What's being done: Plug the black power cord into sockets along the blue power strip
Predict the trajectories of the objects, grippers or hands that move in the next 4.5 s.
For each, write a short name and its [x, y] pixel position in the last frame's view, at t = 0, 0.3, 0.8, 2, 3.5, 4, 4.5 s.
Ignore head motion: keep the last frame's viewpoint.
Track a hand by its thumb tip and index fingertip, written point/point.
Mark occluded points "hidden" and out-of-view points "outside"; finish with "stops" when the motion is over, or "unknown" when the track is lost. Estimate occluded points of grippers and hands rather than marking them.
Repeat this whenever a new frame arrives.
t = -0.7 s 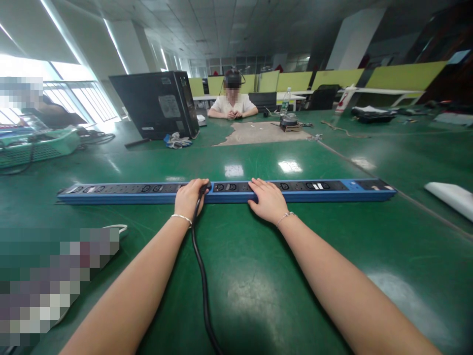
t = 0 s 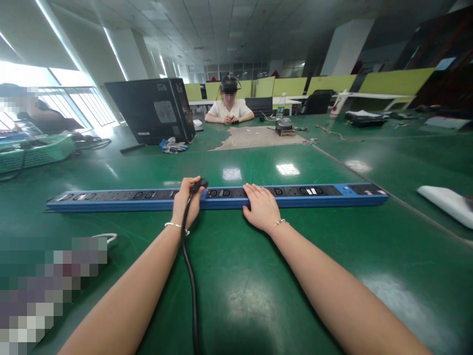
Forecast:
black power cord with plug: [186, 258] [223, 258] [229, 259] [233, 263] [236, 261] [292, 253] [317, 256]
left hand: [202, 188]/[199, 179] [235, 188]/[234, 180] [239, 190]/[238, 183] [238, 201]/[239, 187] [236, 203]/[233, 185] [237, 205]/[235, 190] [237, 206]/[236, 190]
right hand: [245, 206]/[243, 188] [246, 205]/[245, 190] [247, 205]/[245, 189] [245, 205]/[240, 182] [239, 194]/[232, 187] [276, 179]/[275, 172] [293, 187]/[289, 179]

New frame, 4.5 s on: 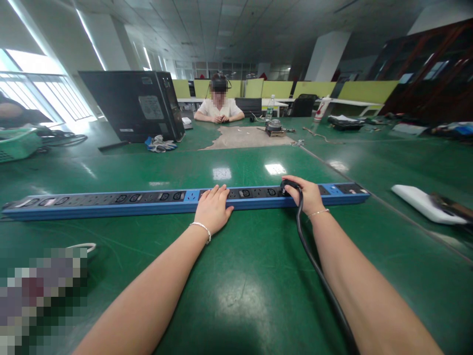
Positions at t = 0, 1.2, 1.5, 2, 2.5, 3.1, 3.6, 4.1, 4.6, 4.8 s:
black power cord with plug: [310, 254] [306, 263] [352, 258] [357, 261] [358, 260] [354, 266] [375, 264] [370, 266] [368, 268] [373, 265]
right hand: [286, 187]/[282, 179] [288, 190]/[284, 180] [327, 182]/[327, 174] [325, 185]/[323, 179] [325, 186]/[322, 179] [322, 189]/[319, 182] [355, 177]/[360, 166] [335, 186]/[334, 180] [336, 187]/[334, 180] [347, 181]/[343, 174]

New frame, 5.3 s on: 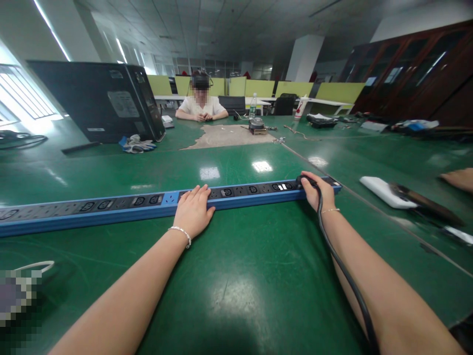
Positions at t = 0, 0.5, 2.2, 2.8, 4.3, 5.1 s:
black power cord with plug: [335, 255] [330, 257] [293, 259] [250, 259] [226, 269] [225, 267]
left hand: [212, 207]/[211, 190] [212, 207]/[210, 190] [213, 206]/[211, 190] [213, 206]/[207, 187] [212, 204]/[217, 184] [212, 195]/[218, 189]
right hand: [304, 179]/[302, 173] [302, 182]/[301, 176] [271, 181]/[270, 174] [215, 182]/[213, 179] [218, 202]/[215, 184] [219, 206]/[217, 186]

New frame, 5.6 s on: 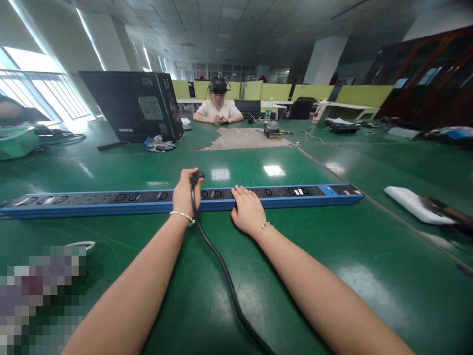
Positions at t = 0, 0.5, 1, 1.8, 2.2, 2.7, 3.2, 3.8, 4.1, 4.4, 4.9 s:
black power cord with plug: [220, 259] [186, 265] [186, 269] [189, 270] [142, 275] [145, 275] [146, 281] [171, 272] [178, 272] stops
left hand: [202, 180]/[198, 172] [189, 191]/[188, 183] [192, 197]/[190, 189] [190, 193]/[185, 185] [139, 189]/[129, 182] [149, 195]/[144, 188] [149, 198]/[145, 189] [180, 190]/[178, 180] [187, 193]/[188, 184] [190, 197]/[191, 188] [189, 197]/[191, 188]
right hand: [235, 207]/[232, 190] [235, 207]/[231, 191] [235, 207]/[232, 190] [234, 207]/[231, 190] [234, 207]/[232, 190] [235, 206]/[232, 190] [235, 206]/[232, 190] [235, 206]/[231, 190] [235, 206]/[231, 190] [235, 206]/[231, 190] [248, 205]/[245, 187]

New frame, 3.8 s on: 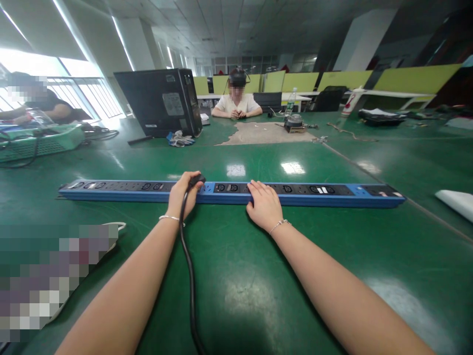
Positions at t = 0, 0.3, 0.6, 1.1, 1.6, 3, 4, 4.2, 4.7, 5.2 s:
black power cord with plug: [188, 258] [195, 259] [193, 261] [194, 260] [224, 255] [239, 256] [241, 256] [243, 256] [246, 256] [324, 259]
left hand: [198, 182]/[196, 173] [204, 186]/[205, 177] [207, 189]/[208, 181] [206, 190]/[208, 181] [240, 185]/[240, 178] [244, 191]/[250, 184] [240, 197]/[240, 184] stops
right hand: [251, 201]/[247, 185] [251, 201]/[247, 185] [250, 201]/[247, 185] [264, 200]/[262, 183] [262, 199]/[261, 182] [258, 200]/[257, 181] [245, 192]/[240, 182] [245, 193]/[241, 183] [246, 187]/[242, 179] [303, 177]/[302, 169]

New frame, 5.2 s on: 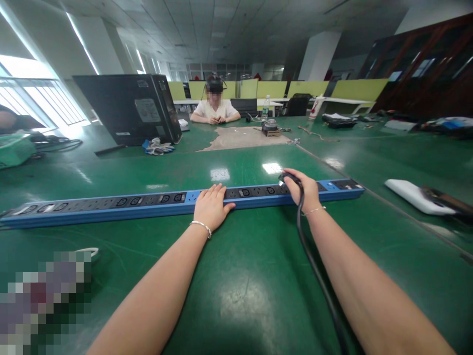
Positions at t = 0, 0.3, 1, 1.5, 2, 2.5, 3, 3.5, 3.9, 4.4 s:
black power cord with plug: [308, 252] [318, 257] [309, 263] [359, 258] [357, 258] [355, 257] [356, 259] [350, 260] [346, 259] [366, 255]
right hand: [283, 179]/[281, 171] [287, 185]/[284, 178] [282, 191]/[277, 182] [326, 182]/[325, 174] [324, 181]/[322, 174] [322, 182]/[319, 175] [321, 182]/[318, 176] [319, 184]/[316, 177] [320, 186]/[318, 178] [347, 175]/[348, 167]

